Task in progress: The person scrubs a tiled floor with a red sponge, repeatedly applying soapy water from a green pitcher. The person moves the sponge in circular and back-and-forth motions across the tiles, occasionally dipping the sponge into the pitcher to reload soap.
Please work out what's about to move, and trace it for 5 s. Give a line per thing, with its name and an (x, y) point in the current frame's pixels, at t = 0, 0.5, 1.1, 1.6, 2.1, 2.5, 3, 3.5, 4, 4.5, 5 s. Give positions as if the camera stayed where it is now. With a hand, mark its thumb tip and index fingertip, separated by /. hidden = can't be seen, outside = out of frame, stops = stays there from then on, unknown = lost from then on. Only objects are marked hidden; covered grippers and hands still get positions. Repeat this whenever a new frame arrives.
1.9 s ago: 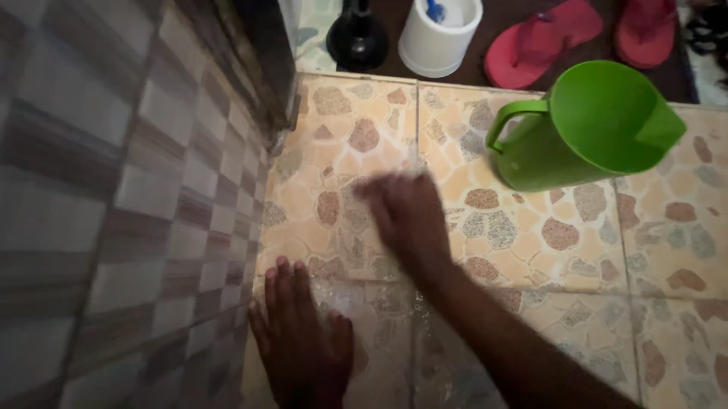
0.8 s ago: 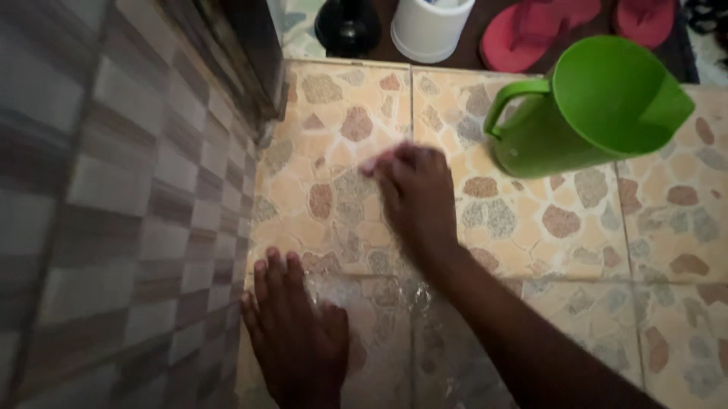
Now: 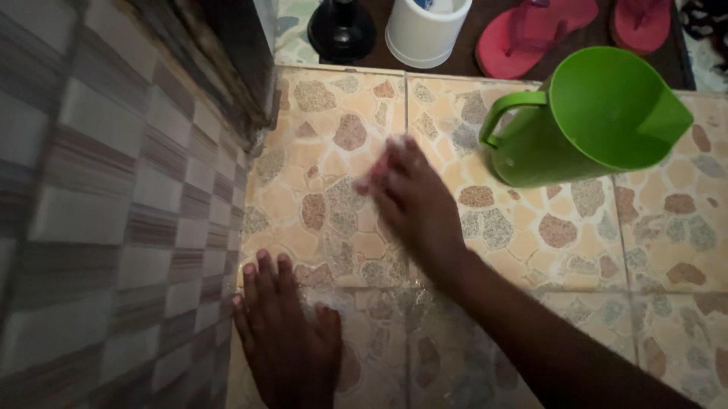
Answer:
red sponge: (381, 173) (380, 193) (365, 198) (349, 197) (375, 193) (420, 188) (368, 267) (379, 206) (367, 273) (610, 262) (606, 256)
left hand: (323, 304)/(279, 253) (321, 302)/(277, 254) (320, 297)/(277, 249) (322, 297)/(279, 250) (322, 294)/(278, 248) (322, 292)/(277, 246) (326, 298)/(285, 252) (324, 296)/(282, 253) (326, 290)/(282, 247) (322, 290)/(275, 245) (381, 304)/(338, 252)
right hand: (376, 202)/(371, 190) (377, 223)/(376, 212) (349, 221)/(344, 211) (351, 225)/(355, 214) (351, 216)/(351, 208) (392, 217)/(388, 206) (368, 277)/(369, 263) (372, 240)/(371, 228) (365, 288)/(362, 285) (591, 279)/(573, 256) (591, 278)/(585, 243)

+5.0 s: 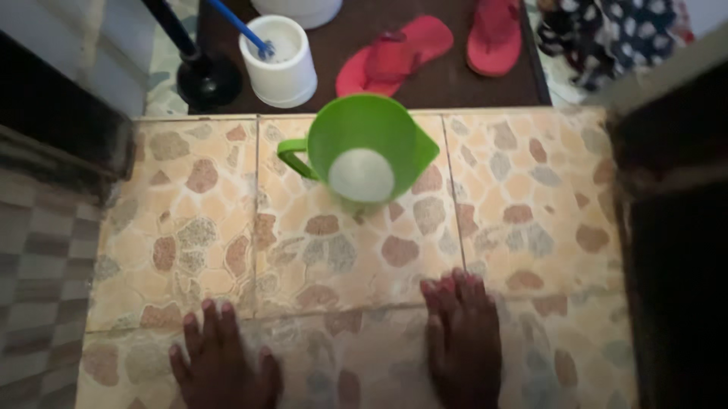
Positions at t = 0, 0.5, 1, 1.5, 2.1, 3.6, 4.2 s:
red sponge: (446, 291) (464, 293) (463, 289) (463, 303) (380, 314) (389, 297) (386, 296)
left hand: (267, 348)/(222, 304) (287, 353)/(256, 307) (290, 343)/(263, 307) (291, 361)/(261, 317) (311, 348)/(265, 305) (347, 344)/(342, 293) (370, 334)/(349, 285)
right hand: (434, 311)/(430, 280) (451, 322)/(451, 290) (448, 323)/(446, 291) (451, 330)/(446, 301) (386, 317)/(386, 302) (378, 302)/(388, 297) (373, 304)/(391, 302)

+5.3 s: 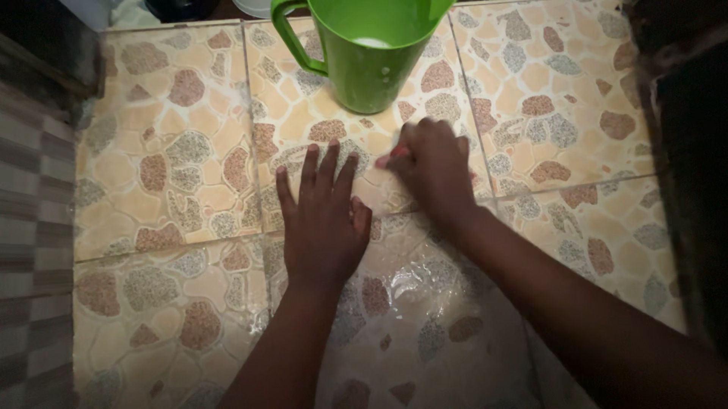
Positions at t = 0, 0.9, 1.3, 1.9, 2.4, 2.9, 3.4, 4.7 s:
red sponge: (400, 153) (411, 141) (391, 176) (401, 151) (366, 211) (426, 134) (379, 223) (391, 182)
left hand: (356, 203)/(348, 158) (354, 202)/(345, 158) (345, 195)/(347, 150) (345, 193)/(344, 149) (352, 190)/(328, 139) (349, 187)/(329, 141) (339, 184)/(333, 141) (340, 188)/(333, 146)
right hand: (376, 169)/(404, 166) (375, 161)/(400, 162) (372, 183)/(399, 180) (371, 166)/(395, 168) (374, 206)/(381, 196) (419, 147)/(424, 157) (374, 193)/(378, 190) (389, 199)/(399, 202)

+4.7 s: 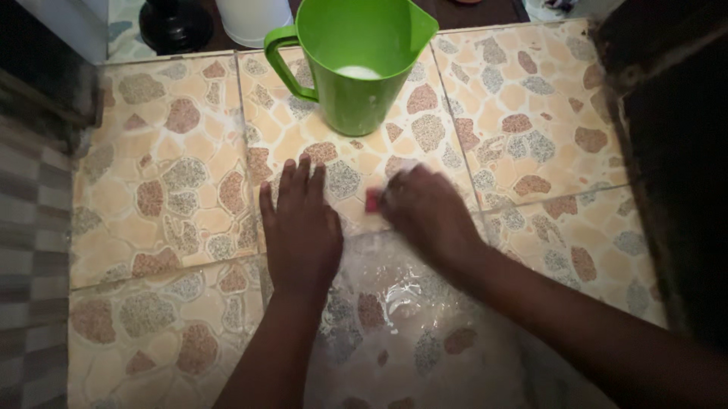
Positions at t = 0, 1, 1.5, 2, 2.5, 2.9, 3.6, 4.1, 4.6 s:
red sponge: (377, 200) (397, 228) (390, 208) (368, 196) (354, 197) (367, 219) (335, 198) (325, 192) (322, 189)
left hand: (326, 208)/(318, 167) (332, 212)/(325, 170) (333, 205)/(322, 164) (291, 198)/(284, 158) (285, 194)/(264, 154) (292, 196)/(269, 157) (298, 200)/(283, 163) (297, 199)/(278, 159) (295, 201)/(275, 157)
right hand: (375, 217)/(385, 219) (406, 240)/(397, 227) (409, 205)/(403, 198) (384, 196)/(372, 199) (357, 200)/(348, 193) (348, 230)/(359, 222) (354, 211)/(351, 191) (338, 198)/(339, 183) (335, 191)/(330, 174)

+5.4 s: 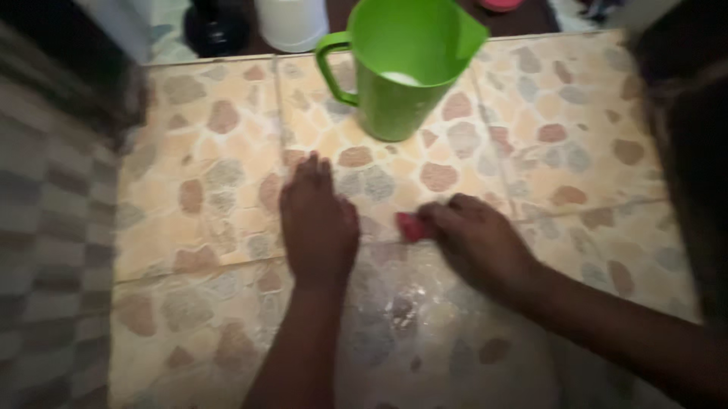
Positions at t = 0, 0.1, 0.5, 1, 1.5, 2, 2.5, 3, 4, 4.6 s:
red sponge: (412, 226) (411, 224) (397, 212) (405, 211) (407, 180) (381, 192) (403, 161) (388, 178) (470, 165) (459, 135)
left hand: (341, 200)/(323, 162) (342, 198)/(322, 160) (347, 197)/(329, 161) (348, 196)/(328, 159) (345, 193)/(326, 156) (347, 194)/(330, 157) (345, 196)/(327, 160) (344, 194)/(328, 157) (345, 193)/(332, 153) (356, 182)/(349, 139)
right hand: (436, 233)/(420, 219) (426, 227)/(420, 216) (418, 223)/(409, 206) (405, 215)/(411, 201) (413, 181)/(415, 188) (400, 172)/(393, 170) (409, 174)/(398, 174) (406, 165)/(393, 169) (483, 158)/(484, 155) (473, 119)/(468, 126)

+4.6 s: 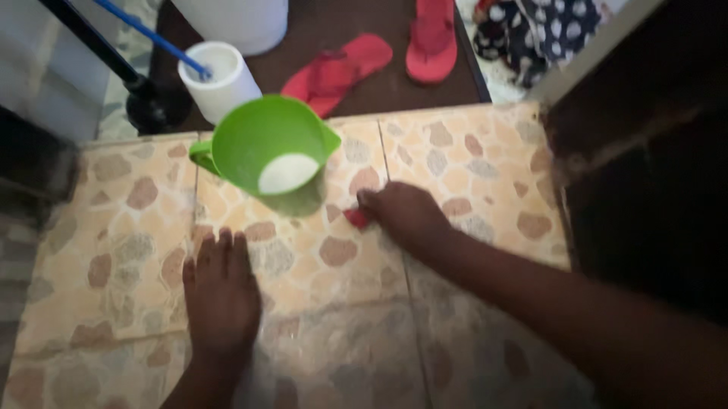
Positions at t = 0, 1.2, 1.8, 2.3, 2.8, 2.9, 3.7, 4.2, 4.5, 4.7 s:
red sponge: (359, 216) (359, 284) (347, 304) (344, 306) (364, 285) (346, 323) (367, 273) (354, 304) (377, 253) (373, 249)
left hand: (248, 271)/(238, 232) (302, 285)/(313, 247) (307, 285)/(313, 248) (309, 285)/(316, 244) (310, 288)/(317, 251) (311, 288)/(319, 249) (310, 288)/(317, 249) (314, 286)/(324, 247) (321, 287)/(326, 244) (321, 286)/(324, 244)
right hand: (367, 202)/(370, 205) (375, 267)/(370, 281) (339, 300)/(349, 301) (336, 300)/(333, 302) (374, 274)/(371, 287) (353, 312)/(347, 307) (355, 272)/(359, 275) (352, 297)/(357, 296) (393, 257)/(382, 250) (385, 253)/(374, 247)

